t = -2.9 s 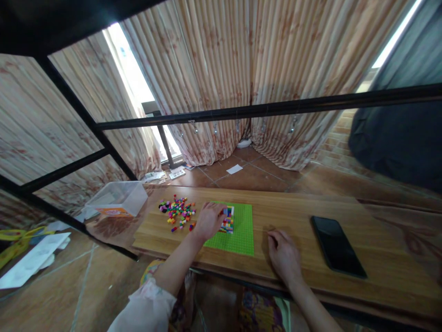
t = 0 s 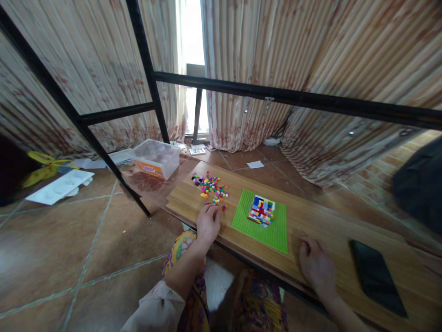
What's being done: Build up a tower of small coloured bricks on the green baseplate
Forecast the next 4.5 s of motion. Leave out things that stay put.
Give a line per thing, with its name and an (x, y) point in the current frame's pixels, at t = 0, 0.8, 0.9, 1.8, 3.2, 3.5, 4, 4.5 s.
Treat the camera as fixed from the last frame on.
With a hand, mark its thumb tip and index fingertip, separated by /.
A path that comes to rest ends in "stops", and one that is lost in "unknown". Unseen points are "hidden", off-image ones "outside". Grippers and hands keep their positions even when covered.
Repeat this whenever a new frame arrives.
left hand: (217, 212)/(220, 209) (206, 206)/(211, 206) (210, 205)/(213, 205) (216, 195)/(216, 195) (268, 202)/(272, 205) (267, 201)/(271, 205) (265, 200)/(268, 203) (263, 199)/(265, 202)

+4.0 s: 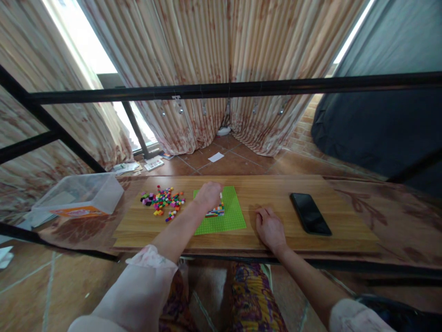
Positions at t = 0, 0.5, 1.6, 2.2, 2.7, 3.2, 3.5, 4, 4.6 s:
green baseplate with brick tower: (218, 209) (216, 210) hidden (214, 212) (213, 211) (212, 212) (212, 213) (210, 215) (207, 215)
right hand: (259, 215)/(256, 213) (259, 215)/(256, 213) (259, 215)/(255, 213) (259, 215)/(255, 213) (259, 214)/(255, 213) (260, 215)/(255, 214) (240, 200)/(235, 199) (213, 198)/(208, 195) (210, 198)/(207, 197)

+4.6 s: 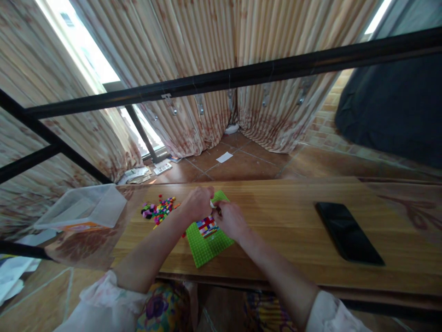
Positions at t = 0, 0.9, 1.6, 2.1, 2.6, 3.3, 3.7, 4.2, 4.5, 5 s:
green baseplate with brick tower: (213, 229) (212, 226) (213, 225) (213, 225) (212, 225) (212, 224) (204, 226) (184, 230) (175, 230) (172, 234)
left hand: (208, 205)/(212, 201) (207, 206)/(210, 202) (203, 207)/(211, 202) (203, 206)/(209, 204) (205, 206)/(210, 205) (204, 206)/(206, 205) (203, 208)/(207, 203) (200, 215)/(202, 204) (207, 221)/(200, 205) (205, 221)/(201, 207)

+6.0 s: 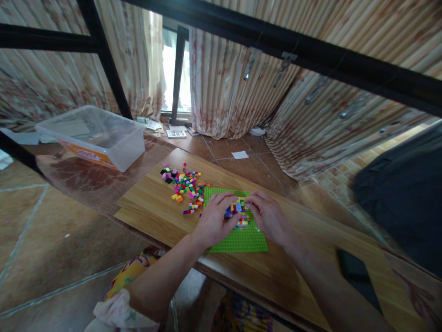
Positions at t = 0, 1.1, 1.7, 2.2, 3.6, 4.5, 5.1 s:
left hand: (239, 216)/(241, 202) (239, 215)/(242, 202) (244, 215)/(246, 199) (229, 198)/(230, 184) (174, 178)/(178, 174) (188, 191)/(194, 189) (194, 191)/(199, 189)
right hand: (247, 204)/(242, 207) (242, 200)/(241, 200) (262, 223)/(258, 219) (234, 260)/(231, 253) (201, 208)/(197, 205) (199, 208)/(195, 203) (198, 205)/(192, 202)

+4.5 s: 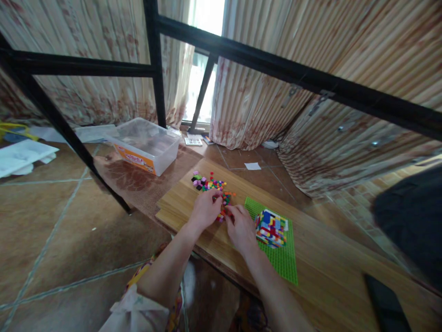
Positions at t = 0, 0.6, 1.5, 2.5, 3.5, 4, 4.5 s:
small orange brick: hidden hidden (256, 220) (281, 224) (282, 226) hidden hidden
left hand: (220, 199)/(224, 197) (226, 199)/(229, 197) (260, 224)/(257, 208) (255, 220)/(253, 212) (256, 224)/(256, 216) (255, 225)/(255, 217) (260, 229)/(260, 220)
right hand: (228, 215)/(223, 210) (228, 212)/(222, 209) (259, 220)/(253, 220) (285, 224)/(277, 225) (285, 225)/(280, 224) (284, 219)/(278, 215) (285, 219)/(279, 215)

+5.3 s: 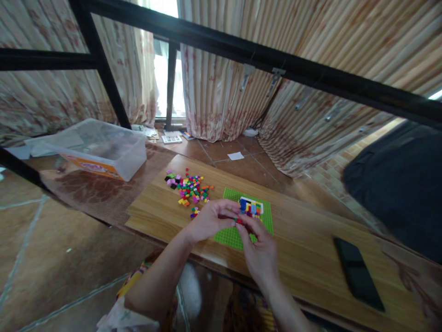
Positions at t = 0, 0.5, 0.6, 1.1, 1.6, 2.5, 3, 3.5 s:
small pink brick: hidden hidden hidden hidden hidden (212, 207) (216, 208) (247, 225)
left hand: (240, 227)/(241, 212) (238, 224)/(240, 212) (239, 227)/(241, 216) (201, 197)/(204, 197) (185, 206)/(190, 208) (215, 206)/(215, 207) (215, 208)/(214, 211) (213, 208)/(211, 214)
right hand: (240, 225)/(236, 218) (242, 226)/(239, 221) (241, 227)/(238, 222) (217, 224)/(213, 220) (195, 203)/(191, 202) (213, 210)/(213, 200) (214, 211)/(210, 211) (250, 228)/(245, 225)

